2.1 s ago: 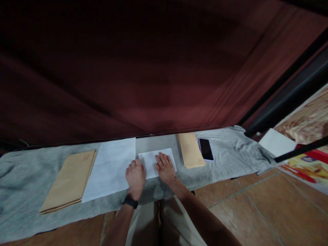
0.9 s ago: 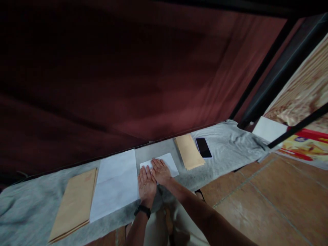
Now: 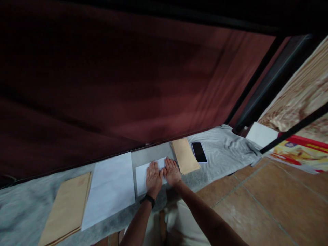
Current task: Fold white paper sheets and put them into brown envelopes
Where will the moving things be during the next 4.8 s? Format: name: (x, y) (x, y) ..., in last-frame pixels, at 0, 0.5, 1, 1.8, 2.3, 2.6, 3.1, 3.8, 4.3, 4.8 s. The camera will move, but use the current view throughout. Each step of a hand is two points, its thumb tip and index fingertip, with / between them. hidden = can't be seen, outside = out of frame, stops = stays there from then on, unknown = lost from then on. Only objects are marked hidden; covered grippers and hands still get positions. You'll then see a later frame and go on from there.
folded white paper sheet: (153, 176) (154, 174) (154, 173) (157, 160) (152, 177) (149, 189) (156, 179) stops
left hand: (161, 171)/(156, 163) (149, 179)/(142, 171) (148, 181)/(142, 172) (148, 177)/(145, 170) (148, 182)/(147, 183) (141, 187)/(140, 184) (143, 181)/(145, 173) (158, 180)/(155, 169) (153, 185)/(147, 175) unknown
right hand: (164, 169)/(165, 160) (165, 168)/(165, 159) (158, 176)/(159, 167) (169, 157)/(168, 156) (148, 194)/(145, 192) (159, 182)/(155, 176) (153, 182)/(154, 172) (167, 178)/(168, 168) (167, 178)/(168, 167) (170, 178)/(171, 168)

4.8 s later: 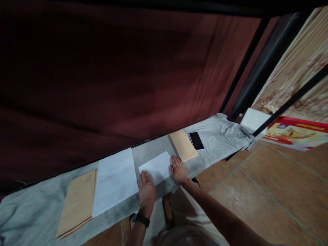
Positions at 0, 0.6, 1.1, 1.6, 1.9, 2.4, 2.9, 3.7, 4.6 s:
right hand: (171, 167)/(171, 159) (167, 177)/(168, 167) (173, 176)/(172, 166) (173, 181)/(165, 171) (173, 184)/(165, 176) (172, 185)/(165, 177) (172, 185)/(165, 177) (172, 185)/(165, 177) (174, 184)/(168, 179)

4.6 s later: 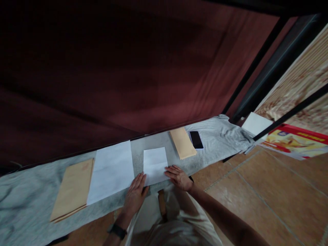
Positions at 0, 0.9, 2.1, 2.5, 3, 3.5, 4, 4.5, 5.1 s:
left hand: (146, 187)/(147, 176) (157, 171)/(155, 162) (150, 186)/(155, 176) (152, 187)/(156, 183) (148, 173)/(149, 174) (147, 168)/(147, 172) (147, 168)/(147, 171) (148, 168)/(147, 171) (160, 167)/(158, 159)
right hand: (169, 180)/(164, 175) (160, 173)/(158, 164) (172, 183)/(165, 174) (171, 180)/(165, 176) (169, 167)/(168, 168) (168, 162)/(169, 161) (168, 162)/(169, 159) (156, 168)/(155, 159) (157, 171)/(156, 161)

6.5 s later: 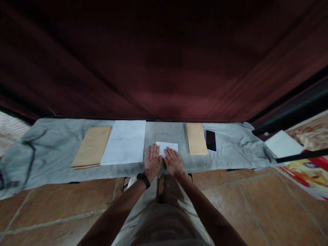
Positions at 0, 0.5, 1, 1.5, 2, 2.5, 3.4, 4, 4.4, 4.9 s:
left hand: (160, 157)/(159, 147) (169, 154)/(170, 145) (161, 153)/(161, 144) (159, 153)/(160, 144) (161, 153)/(160, 144) (167, 155)/(168, 145) (160, 154)/(160, 144) (159, 155)/(157, 144) (159, 154)/(157, 144) (162, 155)/(162, 145)
right hand: (166, 158)/(165, 150) (167, 161)/(166, 151) (175, 156)/(176, 147) (162, 153)/(163, 145) (170, 151)/(173, 144) (173, 152)/(176, 144) (165, 156)/(166, 148) (174, 158)/(176, 149) (165, 160)/(167, 151) (171, 160)/(172, 151)

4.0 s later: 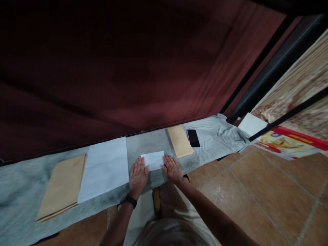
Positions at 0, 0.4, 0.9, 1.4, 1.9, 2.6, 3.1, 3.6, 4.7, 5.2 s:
folded white paper sheet: (153, 161) (153, 161) (153, 161) (153, 162) (153, 162) (148, 154) (153, 165) stops
left hand: (147, 169)/(143, 158) (146, 168)/(143, 158) (150, 168)/(148, 157) (157, 169)/(159, 159) (150, 169)/(149, 159) (144, 168)/(137, 157) (154, 169)/(153, 159) (152, 170)/(152, 159) (148, 171)/(145, 160) (154, 178)/(152, 167)
right hand: (163, 166)/(163, 157) (155, 173)/(154, 163) (160, 171)/(160, 160) (162, 170)/(161, 161) (163, 165)/(162, 157) (160, 151)/(155, 150) (165, 172)/(158, 169) (152, 167)/(152, 157) (162, 165)/(162, 155) (157, 174)/(156, 164)

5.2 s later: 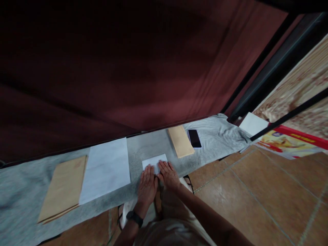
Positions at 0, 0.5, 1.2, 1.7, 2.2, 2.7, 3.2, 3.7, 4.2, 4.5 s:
left hand: (155, 179)/(153, 167) (155, 182)/(150, 170) (157, 186)/(155, 174) (157, 182)/(153, 169) (159, 170)/(157, 160) (157, 170)/(155, 160) (156, 171)/(149, 161) (154, 173)/(147, 162) (153, 176)/(156, 165) (153, 175)/(154, 165)
right hand: (158, 175)/(157, 165) (164, 175)/(163, 164) (159, 184)/(156, 173) (168, 179)/(165, 169) (165, 175)/(162, 165) (160, 168)/(158, 159) (165, 166)/(163, 157) (167, 166)/(166, 156) (159, 175)/(156, 166) (164, 173)/(162, 163)

